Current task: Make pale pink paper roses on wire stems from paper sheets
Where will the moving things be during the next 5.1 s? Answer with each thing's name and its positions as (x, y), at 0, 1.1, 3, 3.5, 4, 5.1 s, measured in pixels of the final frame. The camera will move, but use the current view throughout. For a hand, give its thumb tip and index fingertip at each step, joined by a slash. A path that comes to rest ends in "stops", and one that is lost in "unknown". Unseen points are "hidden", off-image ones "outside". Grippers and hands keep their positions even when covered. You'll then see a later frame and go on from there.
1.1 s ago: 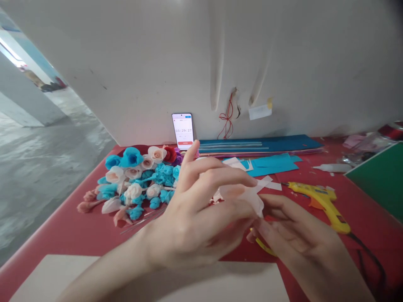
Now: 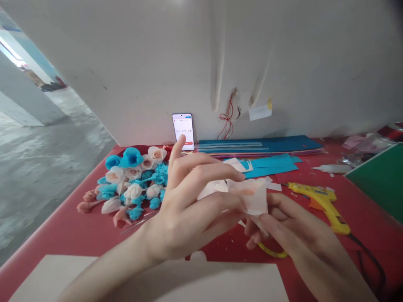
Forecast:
pale pink paper rose on wire stem: (251, 197) (253, 203) (263, 232) (260, 224) (258, 218) (256, 192)
left hand: (238, 198)/(240, 211) (226, 189)/(231, 211) (229, 227)/(232, 246) unknown
right hand: (256, 210)/(246, 209) (266, 213)/(248, 224) unknown

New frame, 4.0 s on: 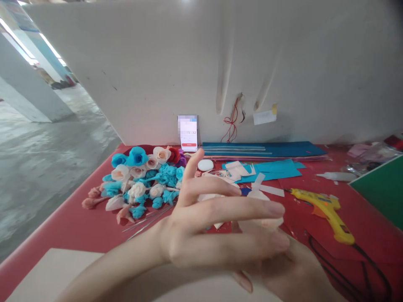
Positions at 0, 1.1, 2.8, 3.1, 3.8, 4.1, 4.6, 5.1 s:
pale pink paper rose on wire stem: (263, 221) (262, 195) (223, 211) (225, 208) (261, 199) (293, 185) (285, 203) (286, 226)
pale pink paper petal: hidden hidden (143, 255) (142, 255) (234, 223) (255, 199) (252, 194) (262, 202)
left hand: (268, 256)/(285, 254) (247, 209)/(252, 212) (142, 247)/(149, 248) (139, 247)/(139, 253) (232, 190)/(225, 197) (257, 211)/(270, 201) (248, 201)/(241, 235) (261, 225)/(283, 235)
right hand: (266, 229)/(242, 237) (268, 208)/(260, 189) (232, 233)/(231, 240) (233, 230)/(232, 237) (251, 223)/(249, 200) (271, 211)/(268, 192) (253, 219)/(264, 191) (262, 223)/(264, 213)

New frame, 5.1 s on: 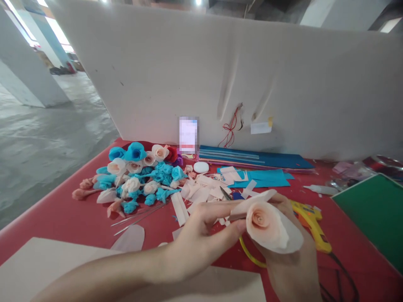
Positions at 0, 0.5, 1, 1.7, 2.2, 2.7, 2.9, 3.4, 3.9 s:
pale pink paper rose on wire stem: (269, 226) (262, 221) (254, 210) (253, 199) (259, 194) (254, 195) (253, 197) (236, 197) (228, 203)
pale pink paper petal: (251, 203) (245, 198) (243, 186) (231, 195) (238, 204) (243, 219) (244, 220) (254, 217) (255, 220)
left hand: (248, 222)/(266, 233) (256, 230)/(253, 238) (252, 221)/(251, 230) (250, 221)/(250, 223) (229, 207)/(233, 176) (240, 226)/(233, 177) (245, 232)/(233, 178) (248, 225)/(239, 179) (233, 218)/(238, 227)
right hand: (249, 223)/(252, 213) (242, 217)/(253, 205) (250, 219)/(253, 216) (240, 220)/(243, 199) (246, 215)/(238, 206) (243, 220)/(234, 209) (241, 219)/(234, 209) (238, 225)/(238, 215) (242, 227)/(240, 226)

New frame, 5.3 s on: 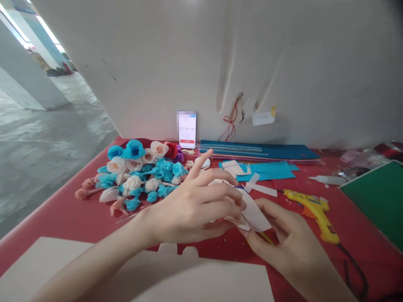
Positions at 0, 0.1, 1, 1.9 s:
pale pink paper petal: (253, 214) (253, 214) (255, 224) (248, 229)
left hand: (232, 214)/(239, 220) (231, 215)/(239, 221) (228, 215)/(248, 222) (225, 218)/(232, 236)
right hand: (245, 227)/(239, 223) (247, 229)/(239, 224) (250, 230)/(244, 231) (251, 237)/(241, 234)

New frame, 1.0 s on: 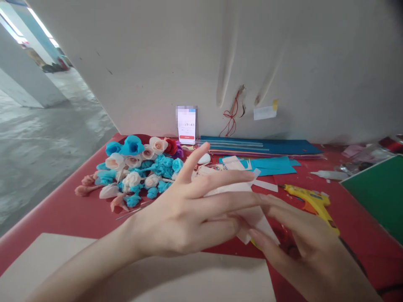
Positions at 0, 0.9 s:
pale pink paper petal: (257, 220) (250, 225)
left hand: (229, 211)/(250, 217) (226, 213)/(233, 232)

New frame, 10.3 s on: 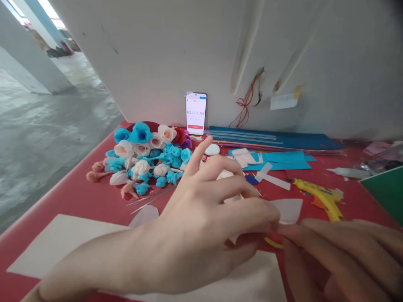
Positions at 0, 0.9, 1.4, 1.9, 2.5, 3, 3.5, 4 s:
pale pink paper petal: (285, 211) (285, 207) (299, 206) (307, 226) (270, 218) (268, 219) (275, 211) (273, 209)
left hand: (249, 220)/(268, 227) (253, 214)/(271, 227) (252, 200)/(286, 227) (266, 214)/(303, 201) (266, 217)/(280, 210) (274, 211)/(277, 216) (273, 213)/(274, 216) (271, 212)/(272, 218)

